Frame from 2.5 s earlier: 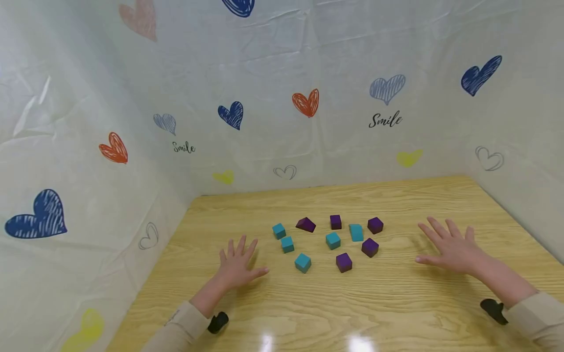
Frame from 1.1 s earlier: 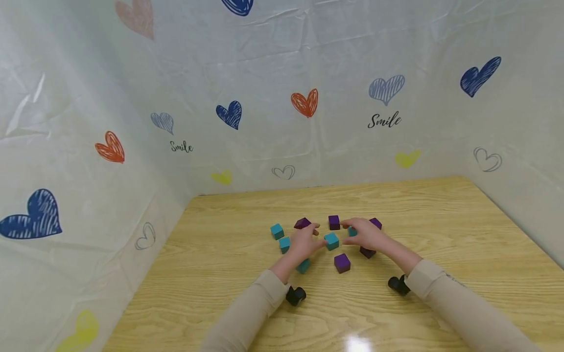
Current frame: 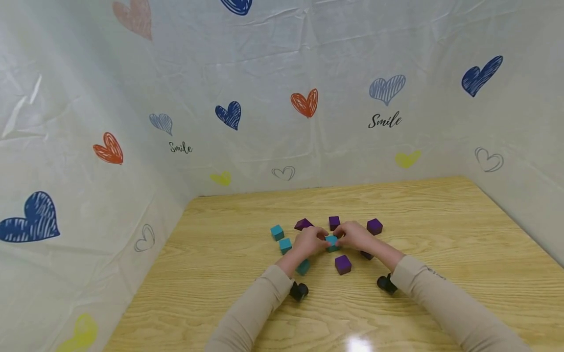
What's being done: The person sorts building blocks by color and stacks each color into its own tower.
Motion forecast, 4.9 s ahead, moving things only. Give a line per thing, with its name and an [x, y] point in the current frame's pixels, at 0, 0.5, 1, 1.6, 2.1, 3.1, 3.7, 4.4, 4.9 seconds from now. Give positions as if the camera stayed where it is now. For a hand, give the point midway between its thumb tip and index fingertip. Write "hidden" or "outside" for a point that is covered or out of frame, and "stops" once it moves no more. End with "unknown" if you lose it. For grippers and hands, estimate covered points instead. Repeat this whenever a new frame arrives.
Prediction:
teal cube: [304, 267] [304, 267] [304, 267] [304, 267] [304, 267] [303, 265] [314, 244] [318, 243] [319, 243]
left hand: [328, 241] [327, 242] [326, 243] [325, 242] [306, 248] [301, 267] [313, 245] [316, 244] [318, 245]

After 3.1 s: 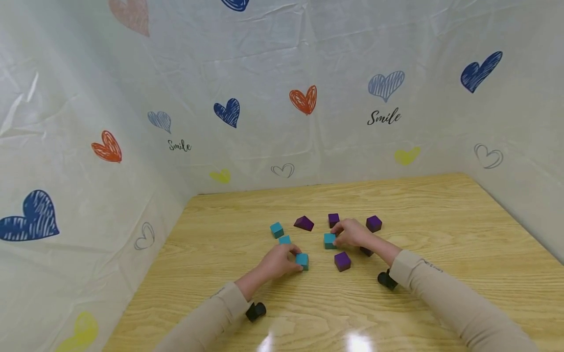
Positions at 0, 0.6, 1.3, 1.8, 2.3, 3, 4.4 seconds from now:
teal cube: [302, 262] [313, 241] [317, 240] stops
left hand: [301, 264] [312, 243] [316, 241] [317, 242] [318, 241] [317, 241] [281, 244]

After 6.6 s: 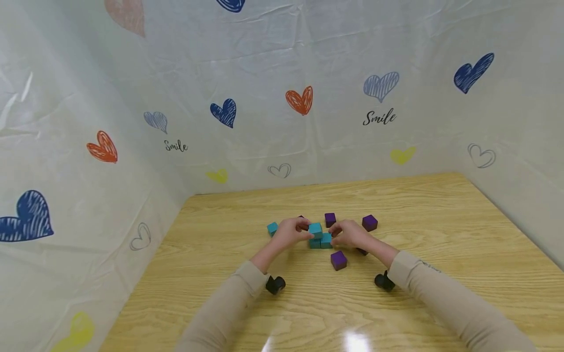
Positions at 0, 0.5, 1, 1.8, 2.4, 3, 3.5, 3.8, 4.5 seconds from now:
left hand: [311, 232] [321, 234] [321, 234] [320, 232] [280, 218] [271, 226] stops

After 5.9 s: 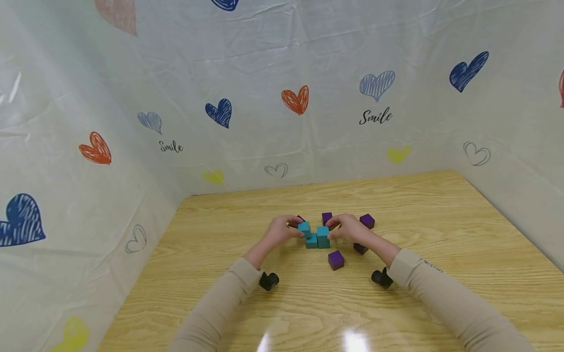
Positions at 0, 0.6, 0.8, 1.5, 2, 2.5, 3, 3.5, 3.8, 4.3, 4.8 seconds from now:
right hand: [326, 233] [324, 234] [324, 234] [325, 234] [325, 234] [328, 225] [348, 219] [349, 225] [348, 227] [348, 228] [344, 228]

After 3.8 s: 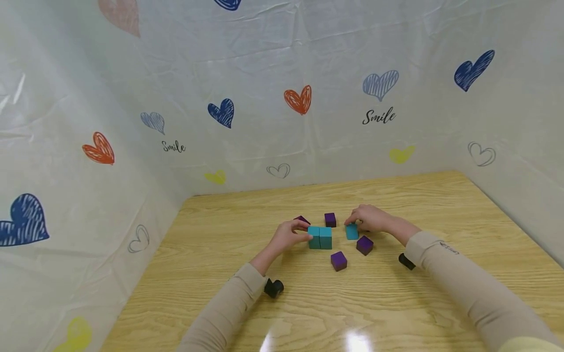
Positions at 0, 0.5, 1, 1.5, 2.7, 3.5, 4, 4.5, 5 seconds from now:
teal triangular block: [352, 232] [352, 232] [347, 231] [344, 231] [346, 225] [330, 223] [319, 228] stops
right hand: [351, 227] [351, 229] [347, 228] [346, 230] [347, 225] [332, 223] [323, 227] [320, 229] [318, 229]

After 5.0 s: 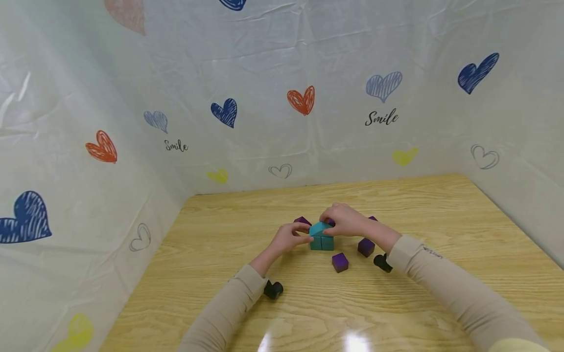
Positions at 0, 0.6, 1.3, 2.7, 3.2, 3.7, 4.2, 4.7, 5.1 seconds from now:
purple cube: [340, 262] [340, 262] [340, 262] [340, 261] [340, 263] [334, 267] [325, 269] stops
left hand: [311, 235] [311, 236] [309, 233] [335, 260] [336, 263] [329, 267] [321, 270] [317, 268] [316, 267]
right hand: [320, 230] [320, 231] [320, 229] [342, 259] [342, 265] [336, 269] [326, 272] stops

